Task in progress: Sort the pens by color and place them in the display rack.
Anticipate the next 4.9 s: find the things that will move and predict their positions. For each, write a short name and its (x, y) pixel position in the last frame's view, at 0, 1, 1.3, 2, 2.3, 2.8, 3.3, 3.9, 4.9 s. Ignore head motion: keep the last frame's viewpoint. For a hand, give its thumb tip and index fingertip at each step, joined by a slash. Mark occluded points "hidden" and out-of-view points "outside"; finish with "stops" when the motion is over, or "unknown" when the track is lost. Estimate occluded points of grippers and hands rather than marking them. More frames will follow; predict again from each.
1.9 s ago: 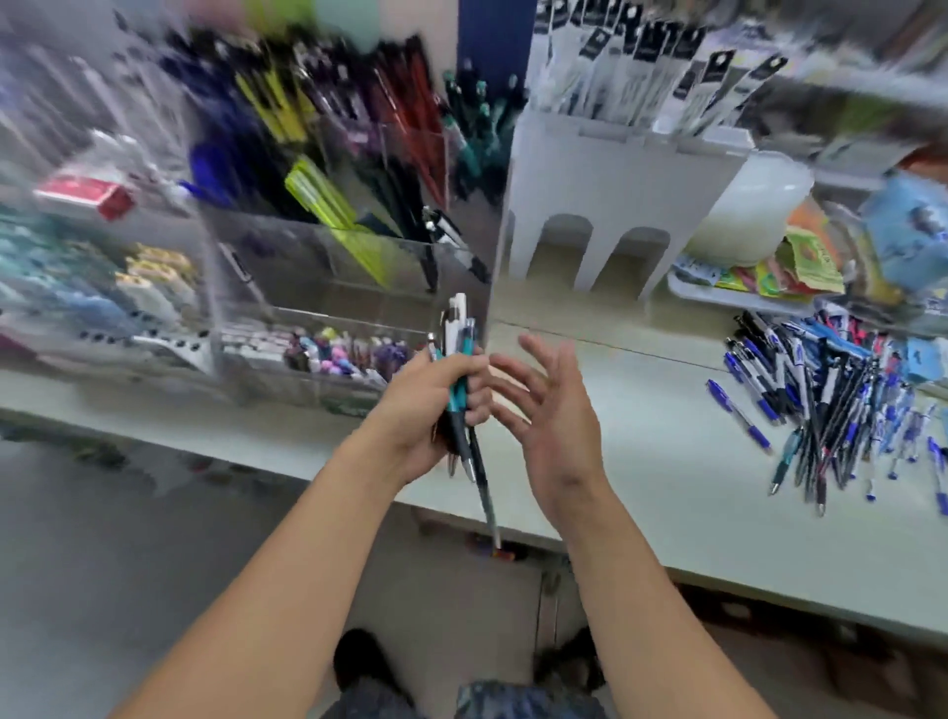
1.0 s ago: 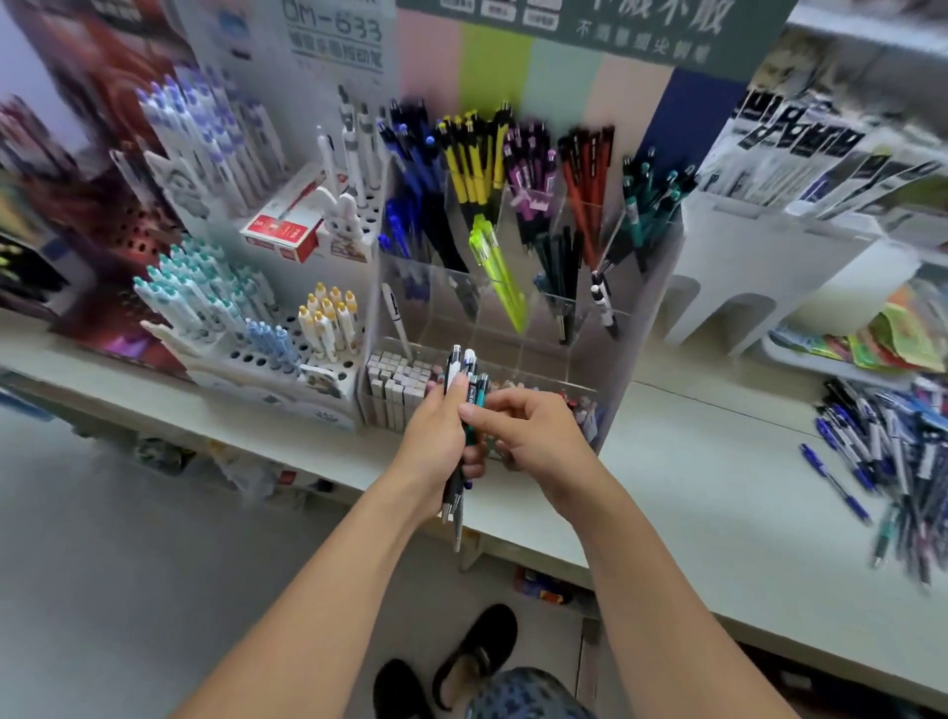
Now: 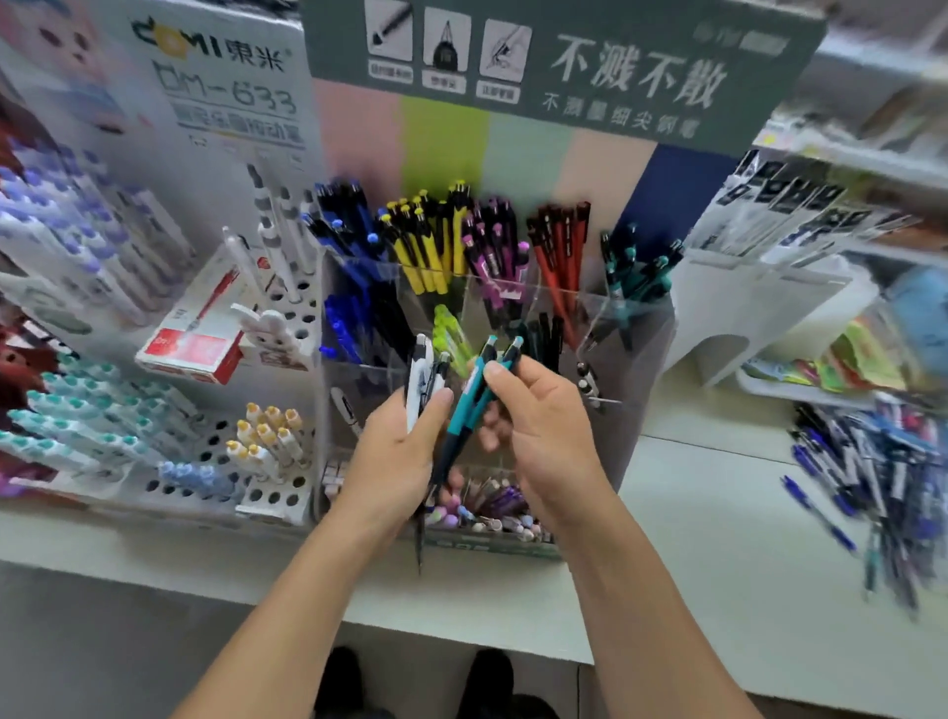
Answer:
pair of teal pens: (474, 397) (673, 259) hidden hidden hidden hidden hidden hidden hidden
white pens with black grips: (431, 388) (541, 280) (573, 291) (507, 371) (495, 415) (618, 328) (591, 349) hidden hidden
white pen with blue clip: (419, 378) (552, 259) (593, 277) (504, 347) (484, 381) (511, 385) (458, 371) (341, 414) hidden
black pen: hidden hidden hidden hidden (442, 474) (456, 470) (418, 401) (264, 461) (608, 298)
left hand: (444, 385)/(460, 400) (574, 291)/(580, 268) (601, 312)/(601, 321) (512, 395)/(504, 370) (478, 425)/(492, 413) (504, 408)/(527, 408) (446, 390)/(460, 411) (257, 415)/(312, 422) (436, 354)/(419, 335)
right hand: (487, 370)/(468, 385) (658, 261)/(674, 282) (663, 273)/(671, 235) (480, 341)/(498, 382) (499, 379)/(490, 396) (593, 333)/(600, 311) (579, 335)/(581, 328) (359, 386)/(355, 378) (652, 280)/(656, 271)

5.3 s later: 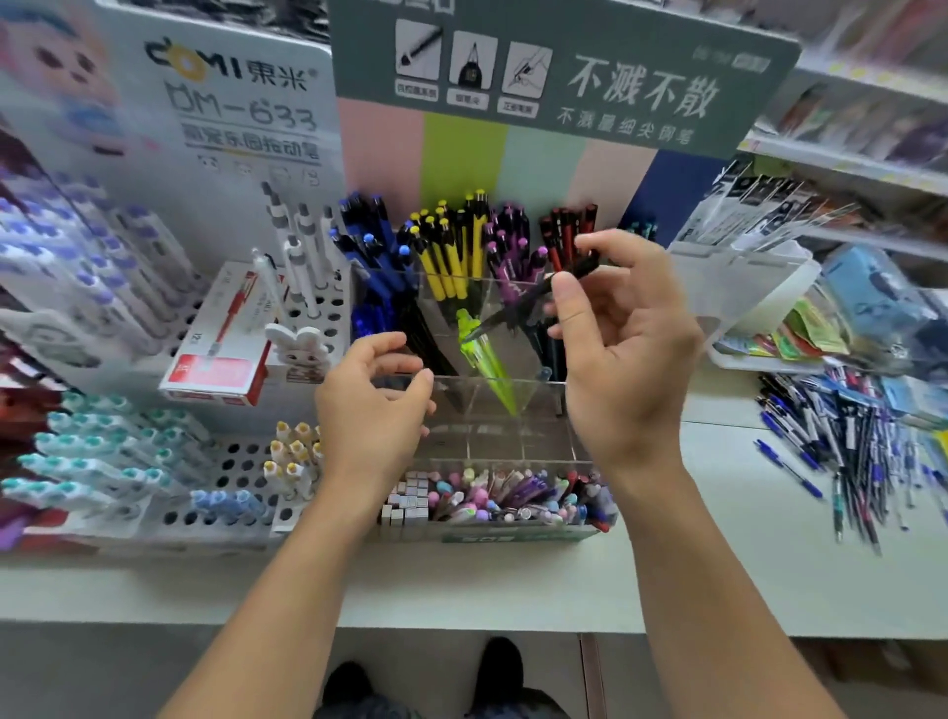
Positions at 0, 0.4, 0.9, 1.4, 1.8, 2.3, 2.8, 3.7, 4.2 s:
black pen: (530, 299) (429, 336) hidden hidden hidden hidden hidden hidden hidden
pink pen: hidden hidden hidden hidden hidden (856, 484) (845, 495) (857, 498) (886, 518)
bunch of black pens: hidden hidden hidden hidden hidden hidden (879, 456) (896, 489) (868, 498)
left hand: (425, 365)/(405, 331) (408, 374)/(394, 353) (620, 424)/(612, 421) (873, 535)/(855, 540) (847, 516)/(785, 493) (847, 507)/(802, 482) (821, 507)/(807, 498) (854, 501)/(861, 507) (892, 520)/(893, 534)
right hand: (565, 274)/(578, 248) (423, 323)/(425, 315) (679, 362)/(661, 387) (902, 548)/(918, 569) (882, 520)/(904, 526) (891, 504)/(877, 504) (863, 464)/(864, 493) (881, 481)/(905, 493) (860, 485)/(841, 457)

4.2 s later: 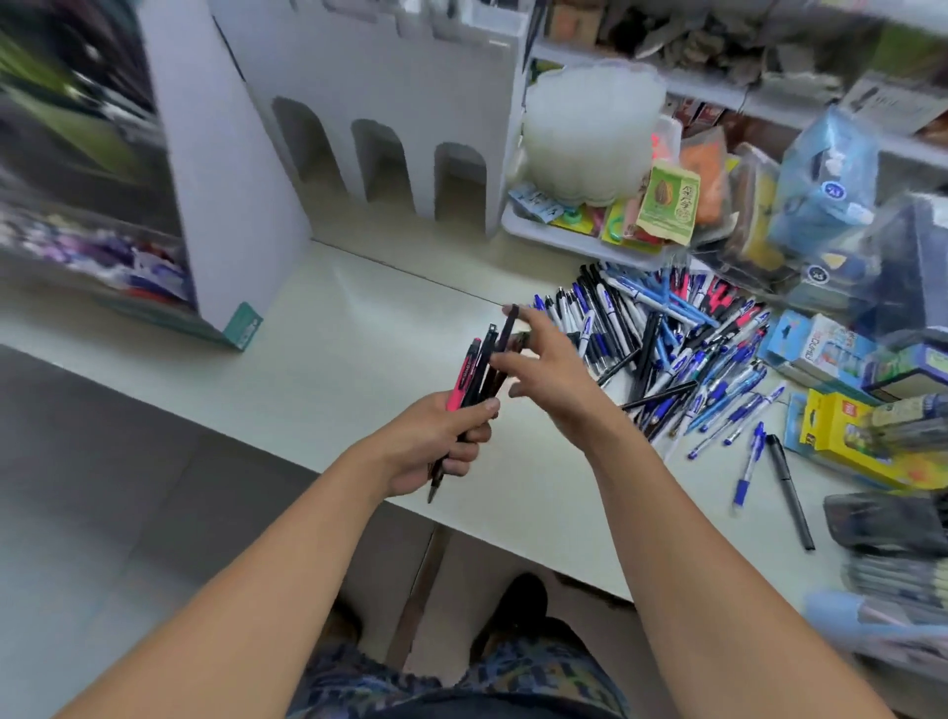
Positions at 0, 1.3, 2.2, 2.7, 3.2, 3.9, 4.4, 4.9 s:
pink pen: (461, 385) outside outside outside outside outside outside outside
bunch of black pens: (486, 371) outside outside outside outside outside outside outside
left hand: (502, 404)/(490, 417) outside outside outside outside outside outside outside
right hand: (496, 359)/(496, 325) outside outside outside outside outside outside outside

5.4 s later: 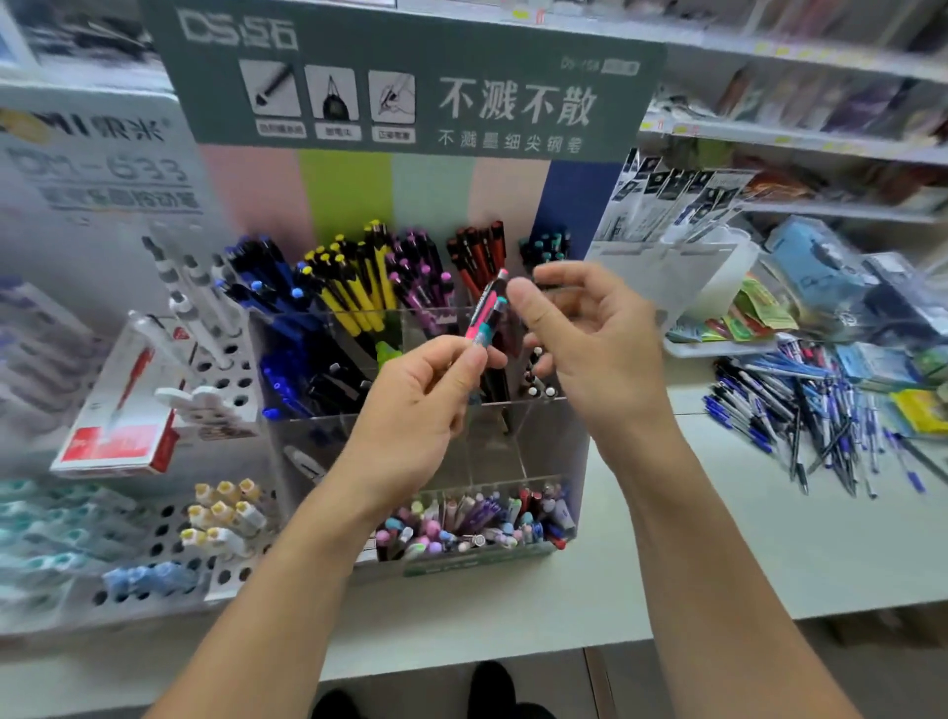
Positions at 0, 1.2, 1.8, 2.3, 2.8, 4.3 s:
teal pen: (487, 329) (565, 301) hidden hidden hidden hidden
pink pen: (483, 316) (398, 384) (362, 457) (369, 470) stops
left hand: (486, 346)/(509, 364) (398, 424)/(411, 399) (323, 499)/(320, 493) (659, 509)/(661, 511) (830, 490)/(800, 489) (805, 465)/(810, 471)
right hand: (507, 292)/(523, 282) (395, 373)/(388, 383) (373, 462)/(379, 472) (733, 467)/(727, 471) (870, 502)/(881, 521) (797, 447)/(808, 473)

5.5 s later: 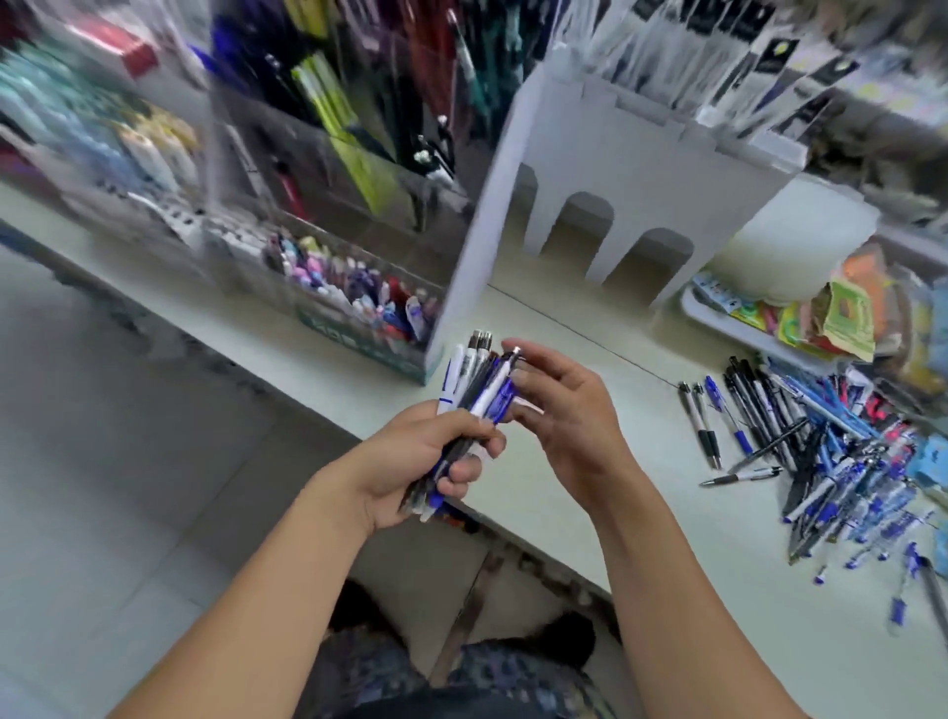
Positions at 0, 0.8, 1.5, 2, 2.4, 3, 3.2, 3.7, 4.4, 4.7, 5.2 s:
pair of blue pens: (493, 408) (294, 262) (232, 111) outside (242, 9) (258, 53) (256, 70) stops
white pens with black grips: (483, 393) (264, 212) (193, 59) (175, 23) (158, 17) (164, 19) (165, 17) (218, 59) (266, 75) (259, 70) (230, 89)
white pen with blue clip: (450, 383) (234, 208) (167, 63) (145, 38) (127, 29) (130, 32) (129, 30) (173, 39) (221, 56) (205, 36) (225, 85)
black pen: hidden hidden hidden (159, 36) (141, 26) (146, 27) (146, 23) (189, 35) (235, 58) (242, 68) (253, 83)
left hand: (491, 424)/(514, 418) (280, 245)/(311, 238) (198, 86)/(206, 80) (181, 57)/(177, 43) (162, 43)/(159, 50) (162, 43)/(167, 60) (150, 34)/(181, 60) (181, 46)/(218, 89) (230, 77)/(259, 100) (224, 70)/(188, 82) (219, 113)/(229, 122)
right hand: (506, 377)/(496, 351) (300, 200)/(288, 215) (225, 62)/(220, 62) outside outside (221, 21)/(254, 57) (233, 45)/(245, 5) (254, 29)/(250, 63) (288, 22)/(273, 38) (282, 18)/(270, 21) (239, 38)/(242, 46)

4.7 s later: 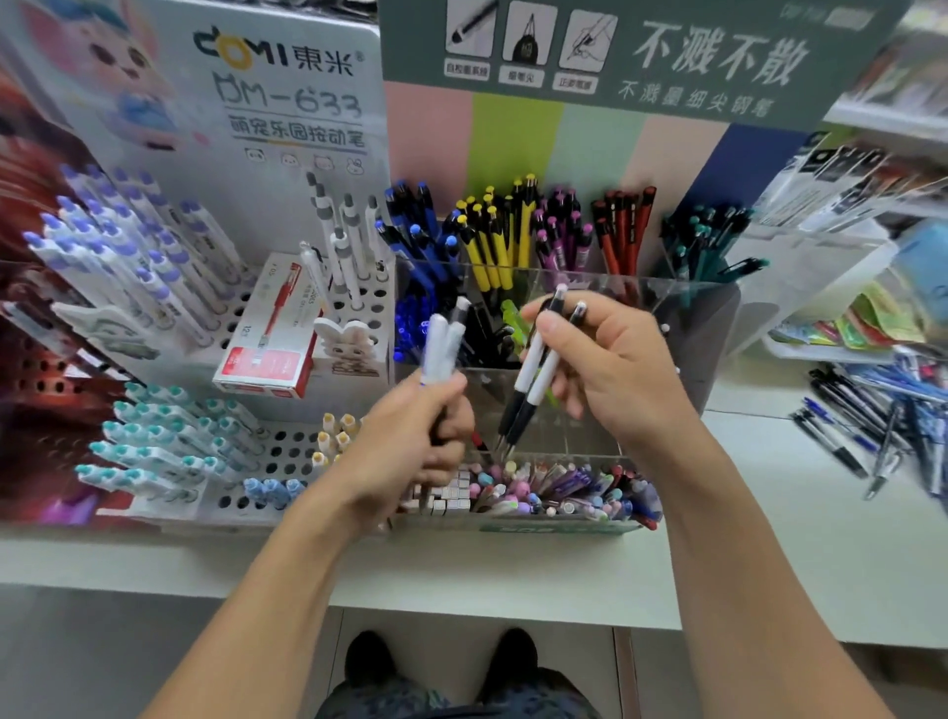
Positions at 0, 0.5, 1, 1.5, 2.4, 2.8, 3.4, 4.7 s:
white pens with black grips: (533, 374) (497, 401) (539, 402) (598, 406) (691, 408) (702, 323) (656, 328) (645, 351)
white pen with blue clip: (436, 351) (462, 388) (481, 382) (530, 381) (574, 385) (561, 360) (542, 362) (417, 415)
black pen: (465, 360) (480, 370) (494, 379) (546, 375) (592, 378) (576, 352) (558, 353) (374, 484)
left hand: (462, 375)/(448, 410) (474, 421)/(484, 424) (524, 387)/(513, 404) (561, 393)/(559, 407) (603, 397)/(612, 417) (588, 364)/(607, 381) (568, 365)/(592, 366) (377, 452)/(407, 448)
right hand: (545, 317)/(526, 322) (494, 348)/(483, 349) (550, 363)/(535, 360) (623, 360)/(604, 349) (730, 362)/(712, 370) (686, 326)/(685, 309) (659, 322)/(652, 332) (413, 415)/(415, 407)

